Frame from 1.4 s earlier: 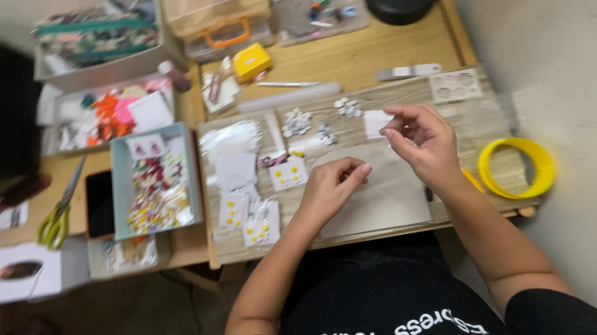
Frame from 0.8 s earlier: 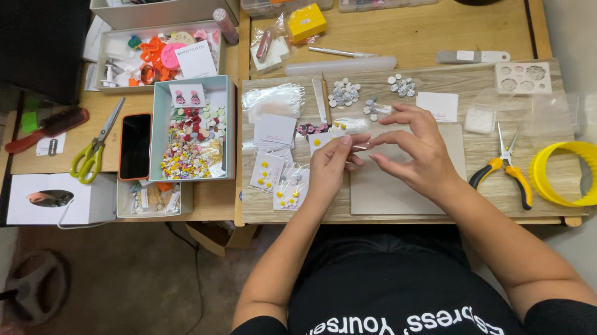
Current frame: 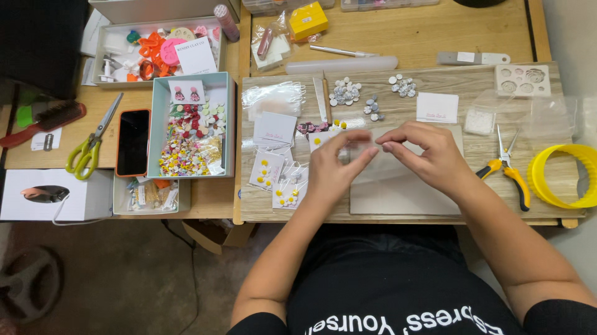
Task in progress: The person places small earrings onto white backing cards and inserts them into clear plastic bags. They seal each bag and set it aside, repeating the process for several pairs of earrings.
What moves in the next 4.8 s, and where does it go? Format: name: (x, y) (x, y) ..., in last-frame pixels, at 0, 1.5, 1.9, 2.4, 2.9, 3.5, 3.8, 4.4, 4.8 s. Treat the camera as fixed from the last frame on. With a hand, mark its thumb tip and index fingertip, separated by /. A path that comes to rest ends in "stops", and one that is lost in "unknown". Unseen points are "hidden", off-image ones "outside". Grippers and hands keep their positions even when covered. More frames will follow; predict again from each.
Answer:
small clear plastic bag: (375, 158) (382, 162) (371, 159) (371, 166) (374, 160) (378, 158) (381, 156) (384, 158) (396, 166)
left hand: (377, 152)/(369, 135) (378, 138)/(385, 137) (368, 135)/(375, 138) (370, 140)/(377, 146) (375, 150)/(368, 143) (377, 145)/(366, 141) (383, 147)/(371, 144) (363, 139)/(361, 127) (377, 149)/(346, 103)
right hand: (386, 141)/(380, 140) (392, 138)/(395, 138) (385, 157)/(388, 154) (398, 165)/(399, 161) (405, 144)/(418, 123) (382, 153)/(389, 151) (388, 148)/(391, 149) (400, 153)/(403, 158) (402, 157)/(405, 162)

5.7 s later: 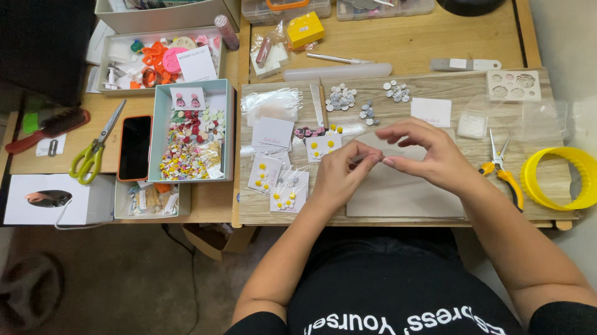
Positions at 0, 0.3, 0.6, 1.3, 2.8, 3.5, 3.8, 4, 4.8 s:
small clear plastic bag: (381, 158) (376, 162) (379, 158) (384, 145) (372, 156) (372, 153) (368, 148) (348, 144) (294, 148)
left hand: (379, 156)/(376, 155) (378, 161)/(371, 160) (382, 159)/(372, 156) (390, 157)/(374, 117) (383, 175)/(390, 143) (381, 174)/(387, 143) (373, 172)/(382, 143) (357, 167)/(362, 136) (303, 160)/(300, 133)
right hand: (383, 162)/(381, 135) (378, 160)/(380, 155) (384, 153)/(384, 151) (387, 141)/(389, 137) (381, 163)/(374, 164) (380, 162)/(377, 165) (376, 154)/(371, 158) (386, 128)/(380, 126) (336, 162)/(333, 136)

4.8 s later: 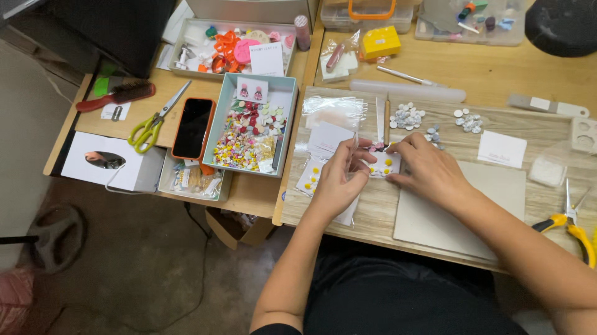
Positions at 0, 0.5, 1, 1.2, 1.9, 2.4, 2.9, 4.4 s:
small clear plastic bag: (357, 158) (374, 156) (480, 174) (501, 175) (498, 196) (495, 197) (490, 195) (468, 198)
white card with daisy earrings: (383, 165) (393, 157) (527, 187) (548, 190) (511, 201) (508, 201) (507, 202) (480, 199)
left hand: (364, 172)/(367, 144) (378, 167)/(383, 135) (454, 176)/(484, 151) (471, 175)/(504, 152) (485, 188)/(521, 163) (485, 195)/(514, 168) (491, 200)/(518, 173) (453, 170)/(460, 159)
right hand: (391, 179)/(393, 152) (401, 171)/(401, 158) (527, 203)/(539, 187) (541, 206)/(556, 194) (505, 204)/(502, 189) (494, 199)/(485, 185) (483, 197)/(502, 185) (492, 173)/(491, 158)

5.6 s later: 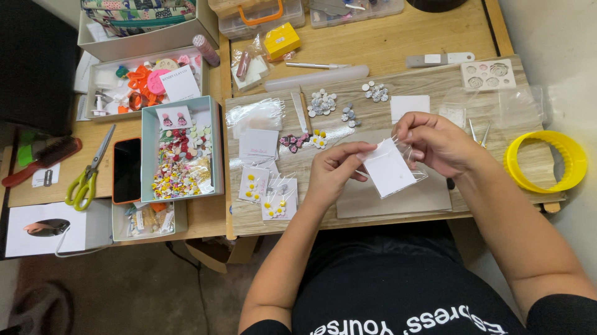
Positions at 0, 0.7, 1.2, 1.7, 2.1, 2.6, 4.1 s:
small clear plastic bag: (392, 168) (387, 168) (379, 164) (365, 132) (345, 144) (318, 165) (285, 192)
white card with daisy earrings: (387, 168) (383, 170) (378, 165) (365, 132) (345, 144) (318, 165) (285, 192)
left hand: (363, 155)/(369, 144) (359, 146)/(369, 142) (368, 151)/(372, 142) (363, 150)/(355, 126) (330, 142)/(324, 121) (308, 158)/(303, 139) (296, 208)/(238, 175)
right hand: (402, 137)/(397, 136) (405, 140)/(402, 142) (389, 152)/(390, 144) (387, 131)/(385, 123) (361, 143)/(356, 116) (324, 168)/(319, 140) (282, 195)/(278, 149)

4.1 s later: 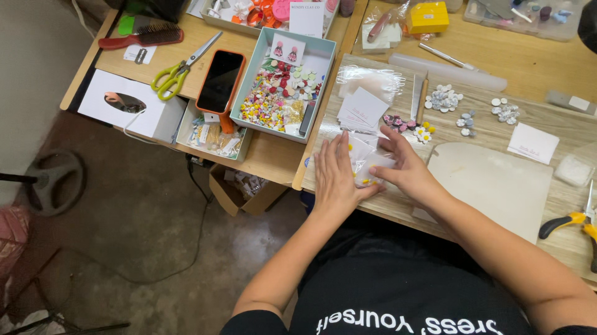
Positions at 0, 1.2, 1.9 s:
small clear plastic bag: (372, 169) (382, 105) (239, 21)
white card with daisy earrings: (372, 169) (382, 105) (239, 21)
bunch of bagged daisy earring cards: (356, 158) (352, 108) (216, 36)
left hand: (383, 188)/(344, 133) (387, 109)/(336, 63) (230, 38)/(172, 3)
right hand: (370, 170)/(384, 125) (374, 97)/(374, 73) (230, 12)/(230, 5)

